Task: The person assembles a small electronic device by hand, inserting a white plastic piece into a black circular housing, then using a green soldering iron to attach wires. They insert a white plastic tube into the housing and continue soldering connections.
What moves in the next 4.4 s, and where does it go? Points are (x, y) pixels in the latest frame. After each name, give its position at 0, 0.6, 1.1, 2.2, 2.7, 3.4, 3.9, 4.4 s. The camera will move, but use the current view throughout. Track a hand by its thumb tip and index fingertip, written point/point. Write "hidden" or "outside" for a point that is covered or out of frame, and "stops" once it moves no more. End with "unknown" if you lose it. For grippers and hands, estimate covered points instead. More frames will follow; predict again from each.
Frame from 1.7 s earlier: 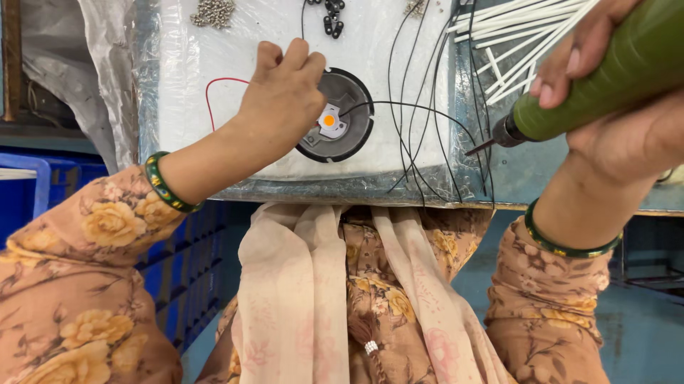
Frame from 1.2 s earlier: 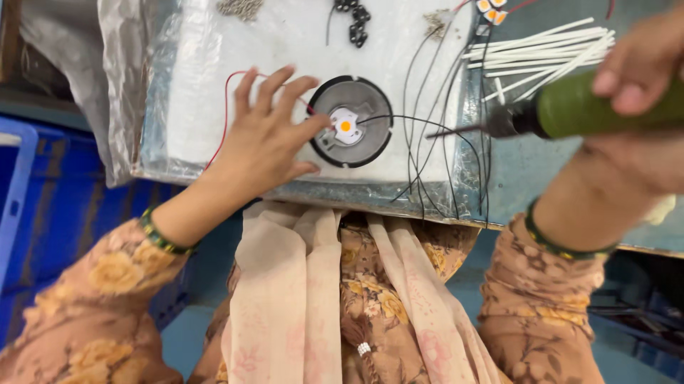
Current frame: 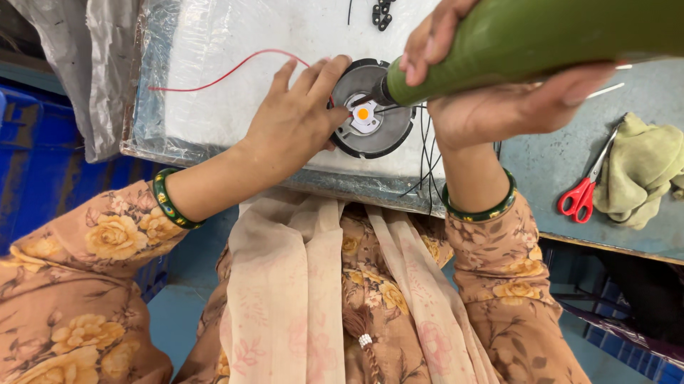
black round finned LED housing: (369, 109) (369, 109) (370, 111) (371, 112) (370, 110) (369, 124) stops
green electric screwdriver: (524, 43) (520, 43) (538, 42) (570, 99) (584, 67) hidden hidden hidden
red and black LED wires: (246, 60) (246, 60) (246, 60) (246, 60) (246, 60) (267, 115) (389, 137) (416, 124)
left hand: (328, 147)/(337, 119) (328, 146)/(333, 123) (327, 148)/(341, 117) (327, 150)/(336, 120) (328, 142)/(338, 114) (217, 136)/(219, 91) (372, 143)/(397, 55) (374, 75)/(368, 56)
right hand: (614, 89)/(464, 22) (551, 103)/(423, 24) (579, 91)/outside (655, 187)/(574, 40) (638, 140)/(559, 28) (401, 160)/(392, 154) (451, 83)/(422, 47) (445, 75)/(426, 67)

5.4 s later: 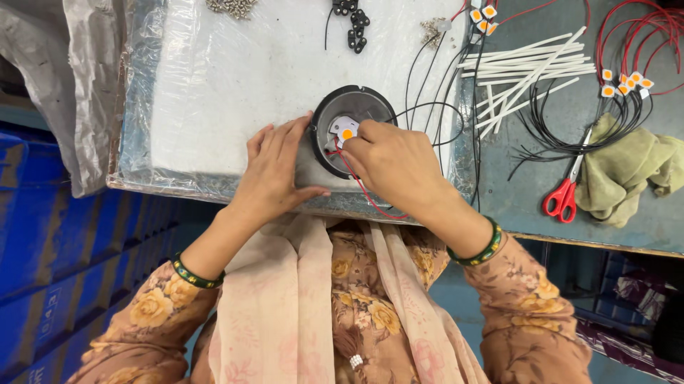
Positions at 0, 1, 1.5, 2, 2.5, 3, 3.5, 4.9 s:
black round finned LED housing: (353, 128) (352, 142) (361, 149) (362, 149) (369, 151) (375, 153) (409, 154) (431, 161)
red and black LED wires: (370, 198) (365, 218) (363, 226) (346, 222) (355, 233) (350, 236) (399, 235) (387, 148)
left hand: (326, 197)/(305, 118) (342, 178)/(339, 121) (343, 183)/(333, 119) (339, 179)/(333, 123) (339, 178)/(333, 126) (341, 181)/(333, 125) (371, 196)/(366, 121) (389, 158)/(390, 154)
right hand: (348, 157)/(357, 154) (348, 162)/(355, 160) (359, 173)/(355, 165) (341, 164)/(341, 155) (334, 171)/(334, 158) (337, 171)/(337, 155) (392, 179)/(383, 161) (444, 177)/(445, 174)

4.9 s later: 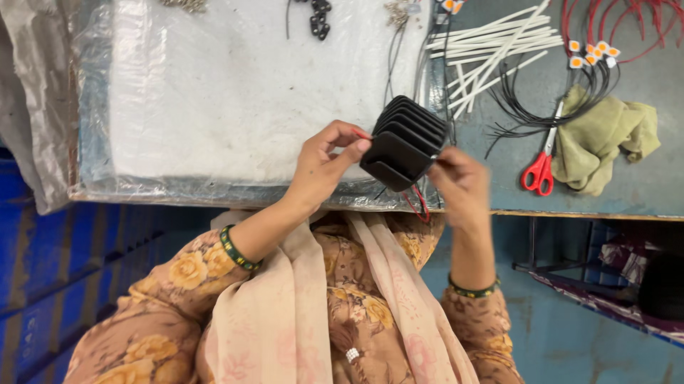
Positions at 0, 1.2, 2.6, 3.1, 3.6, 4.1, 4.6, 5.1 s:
black round finned LED housing: (404, 143) (341, 149) (347, 123) stops
white plastic tube: hidden hidden (529, 85) outside outside outside (678, 119) (650, 128)
red and black LED wires: (363, 134) (414, 124) (410, 90) (562, 100) (562, 107) (543, 114) (434, 120) (404, 122)
left hand: (365, 144)/(367, 140) (498, 59)/(524, 24) (446, 17)/outside (534, 112)/(561, 91) (523, 119)/(568, 94) (531, 132)/(574, 98) (335, 173)/(367, 88) (346, 141)/(351, 131)
right hand: (423, 159)/(424, 156) (305, 161)/(353, 86) (496, 95)/(499, 88) outside outside outside (677, 120)/outside (611, 123)/(633, 110)

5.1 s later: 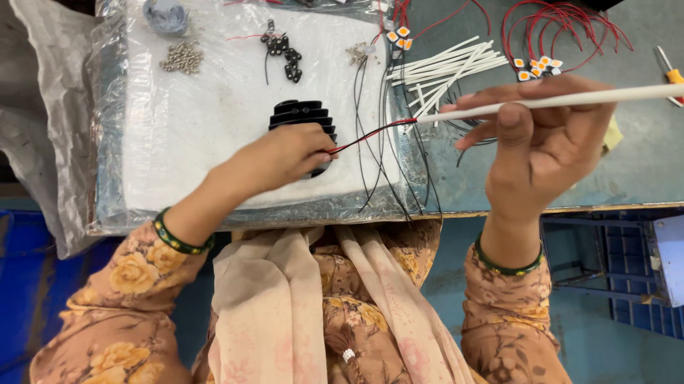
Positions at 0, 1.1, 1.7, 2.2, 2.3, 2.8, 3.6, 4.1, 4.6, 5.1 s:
black round finned LED housing: (302, 130) (295, 138) (299, 146) (300, 144) (300, 145) (297, 147) (298, 146) (295, 135) (297, 131) (327, 154)
white plastic tube: (550, 102) (362, 119) (344, 105) (341, 101) (328, 103) (322, 117) (320, 126) (337, 136) (351, 144) (364, 151)
red and black LED wires: (369, 134) hidden (366, 47) (365, 41) (333, 60) (322, 83) (336, 68) hidden hidden hidden
left hand: (328, 162)/(332, 153) (277, 149)/(278, 116) (319, 130)/(324, 84) (335, 120)/(340, 89) (336, 120)/(347, 87) (328, 118)/(330, 83) (328, 82)/(324, 78) unknown
right hand: (518, 102)/(538, 92) (321, 145)/(324, 132) (309, 154)/(331, 139) (311, 154)/(328, 148) (308, 153)/(326, 147) (313, 156)/(311, 147) (313, 169)/(314, 143) (311, 187)/(318, 139) (307, 189)/(295, 137) (335, 205)/(352, 150)

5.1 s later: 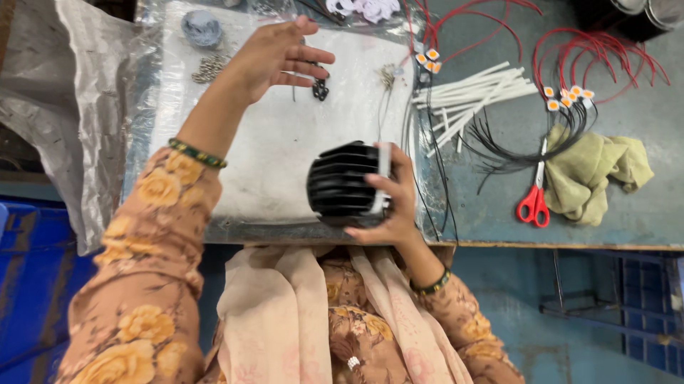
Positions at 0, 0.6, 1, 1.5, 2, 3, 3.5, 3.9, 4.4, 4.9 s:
black round finned LED housing: (347, 185) (490, 204) (468, 203) (448, 193) (444, 183) (425, 180) (460, 199) (458, 207) (440, 214) (436, 224)
white plastic tube: (383, 176) (375, 189) (387, 161) (401, 127) (362, 134) (374, 128) (388, 135) (374, 134) (363, 137) (356, 143)
red and black LED wires: hidden (497, 205) (442, 156) (378, 101) (328, 112) (349, 101) (330, 82) (326, 93) (316, 90) (310, 100)
left hand: (303, 15)/(318, 27) (427, 199)/(435, 186) (467, 229)/(486, 221) (444, 208)/(461, 200) (448, 186)/(452, 179) (410, 193)/(416, 174) (334, 138)/(353, 125) (319, 99)/(322, 108) (315, 88)/(314, 102) (301, 87)/(299, 101)
right hand: (348, 227)/(371, 175) (520, 224)/(480, 169) (516, 225)/(483, 181) (511, 206)/(471, 173) (498, 203)/(448, 169) (483, 200)/(442, 165) (487, 209)/(451, 168) (484, 222)/(438, 173) (466, 210)/(418, 177) (439, 217)/(423, 187)

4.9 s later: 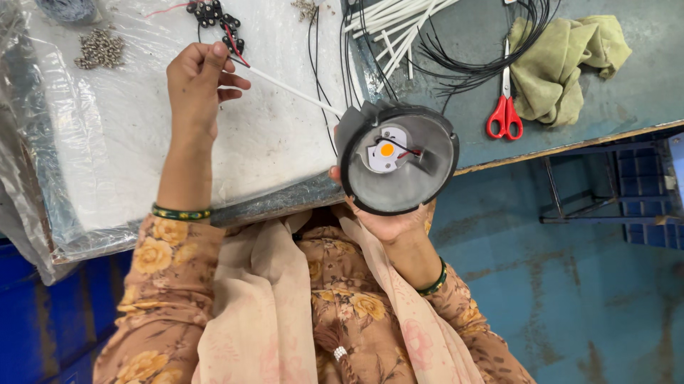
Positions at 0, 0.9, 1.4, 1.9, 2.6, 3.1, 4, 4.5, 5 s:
black round finned LED housing: (398, 158) (375, 148) (361, 141) (355, 133) (366, 129) (379, 132) (378, 146) (370, 163) (366, 164)
white plastic tube: (296, 92) (282, 118) (254, 127) (255, 115) (277, 95) (276, 92) (269, 114) (266, 121) (263, 121)
red and black LED wires: (237, 55) (227, 100) (213, 115) (224, 100) (224, 73) (209, 71) (179, 85) (183, 95) (181, 93)
left hand: (221, 43)/(227, 60) (377, 165)/(380, 157) (358, 145)/(368, 132) (339, 133)/(343, 125) (351, 154)/(364, 108) (369, 155)/(380, 127) (202, 101)/(211, 94) (195, 95)/(207, 100) (195, 95)/(207, 100)
right hand: (397, 150)/(377, 122) (427, 143)/(363, 132) (416, 139)/(359, 131) (418, 132)/(363, 122) (439, 125)/(376, 102) (442, 118)/(390, 101) (401, 139)/(355, 129) (396, 152)/(350, 139) (396, 157)/(347, 143)

